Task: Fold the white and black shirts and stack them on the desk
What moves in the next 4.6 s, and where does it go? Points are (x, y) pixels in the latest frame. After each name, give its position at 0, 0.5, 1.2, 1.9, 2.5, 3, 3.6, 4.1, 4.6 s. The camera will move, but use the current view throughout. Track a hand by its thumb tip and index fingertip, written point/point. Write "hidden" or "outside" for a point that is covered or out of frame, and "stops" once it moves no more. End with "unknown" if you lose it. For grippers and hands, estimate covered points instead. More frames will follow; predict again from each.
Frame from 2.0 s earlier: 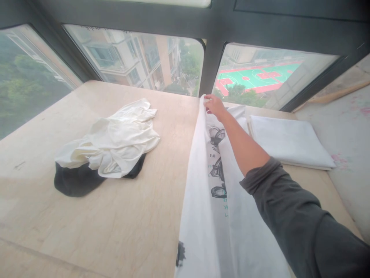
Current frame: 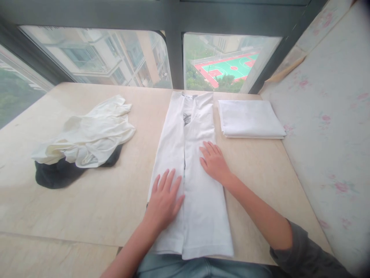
white T-shirt with black graphic print: (188, 162) (189, 171) (189, 170) (189, 170) (189, 163) stops
left hand: (181, 194)/(181, 177) (177, 252)/(179, 228) (158, 245)/(159, 224) (190, 204)/(194, 194) (192, 132)/(188, 131) (196, 129)/(195, 128) (193, 132)/(195, 119) (196, 128)/(195, 119) (197, 122)/(197, 113)
right hand: (202, 158)/(199, 148) (211, 176)/(207, 165) (212, 175)/(209, 165) (210, 156)/(204, 153) (205, 100)/(200, 98) (203, 99)/(203, 100) (209, 95)/(205, 92) (212, 118)/(211, 118) (202, 100)/(200, 100)

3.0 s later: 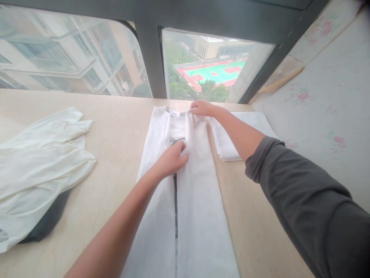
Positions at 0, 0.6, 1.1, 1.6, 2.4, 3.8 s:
white T-shirt with black graphic print: (180, 197) (181, 194) (181, 200) (180, 194) (181, 209) (181, 202)
left hand: (187, 156)/(186, 154) (183, 160)/(184, 140) (187, 153)/(185, 140) (188, 145)/(186, 131) (172, 176)/(168, 159) outside/(176, 276)
right hand: (193, 112)/(192, 114) (199, 107)/(194, 104) (205, 136)/(204, 135) (192, 113)/(188, 112) (194, 159)/(191, 148) (224, 255)/(217, 229)

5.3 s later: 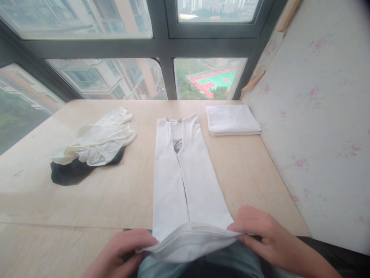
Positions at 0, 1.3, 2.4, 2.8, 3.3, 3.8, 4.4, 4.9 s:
white T-shirt with black graphic print: (186, 185) (181, 164) (183, 165) (189, 193) (183, 163) stops
left hand: (145, 242)/(155, 240) (168, 201)/(170, 193) (155, 206)/(159, 202) (151, 237)/(156, 240) (154, 145)/(155, 141) (158, 152)/(154, 143) (156, 148)/(154, 140) (156, 145)/(155, 140)
right hand: (240, 232)/(230, 237) (215, 190)/(207, 185) (222, 189)/(214, 187) (244, 213)/(235, 211) (199, 134)/(200, 128) (206, 144)/(204, 139) (200, 140)/(200, 138) (202, 135)/(202, 132)

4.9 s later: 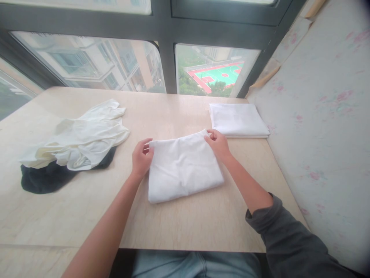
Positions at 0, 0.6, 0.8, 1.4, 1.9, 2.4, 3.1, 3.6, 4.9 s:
white T-shirt with black graphic print: (184, 167) (182, 166) (184, 169) (189, 177) (191, 182) (268, 189) (249, 115) (247, 116) (241, 119)
left hand: (152, 148)/(151, 140) (177, 162)/(172, 149) (170, 164)/(166, 153) (154, 193)/(153, 191) (159, 191)/(159, 186) (185, 171)/(187, 165) (223, 125)/(220, 125) (216, 129)/(208, 123) (102, 144)/(97, 141)
right hand: (205, 137)/(205, 133) (191, 158)/(191, 146) (198, 156)/(199, 144) (226, 180)/(222, 175) (212, 186)/(213, 187) (271, 163)/(261, 161) (268, 119)/(270, 113) (267, 127)/(265, 120) (214, 164)/(207, 156)

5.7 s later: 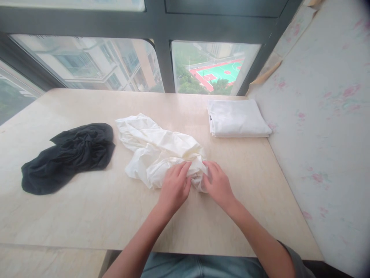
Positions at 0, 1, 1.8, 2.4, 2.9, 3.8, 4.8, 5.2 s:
cream T-shirt with small chest lettering: (162, 151) (166, 151) (168, 149) (167, 150) (162, 152) (163, 151) (170, 152) (168, 153)
left hand: (188, 178)/(193, 163) (176, 165)/(179, 161) (194, 189)/(189, 194) (183, 195)/(188, 191) (185, 189)/(186, 182) (189, 200)/(189, 195) (192, 203)/(194, 202) (182, 180)/(181, 174)
right hand: (207, 175)/(201, 163) (200, 171)/(191, 159) (210, 131)/(203, 125) (208, 131)/(202, 124) (183, 152)/(173, 149) (174, 159)/(169, 156) (213, 134)/(208, 134) (207, 163)/(205, 156)

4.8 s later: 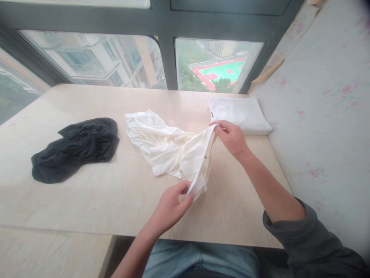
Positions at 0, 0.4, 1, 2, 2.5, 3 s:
cream T-shirt with small chest lettering: (172, 147) (170, 148) (172, 147) (187, 126) (191, 163) (193, 186)
left hand: (193, 192)/(195, 192) (183, 171)/(183, 165) (179, 163)/(181, 164) unknown
right hand: (214, 128)/(209, 128) (208, 155)/(206, 149) (221, 184)/(214, 173) unknown

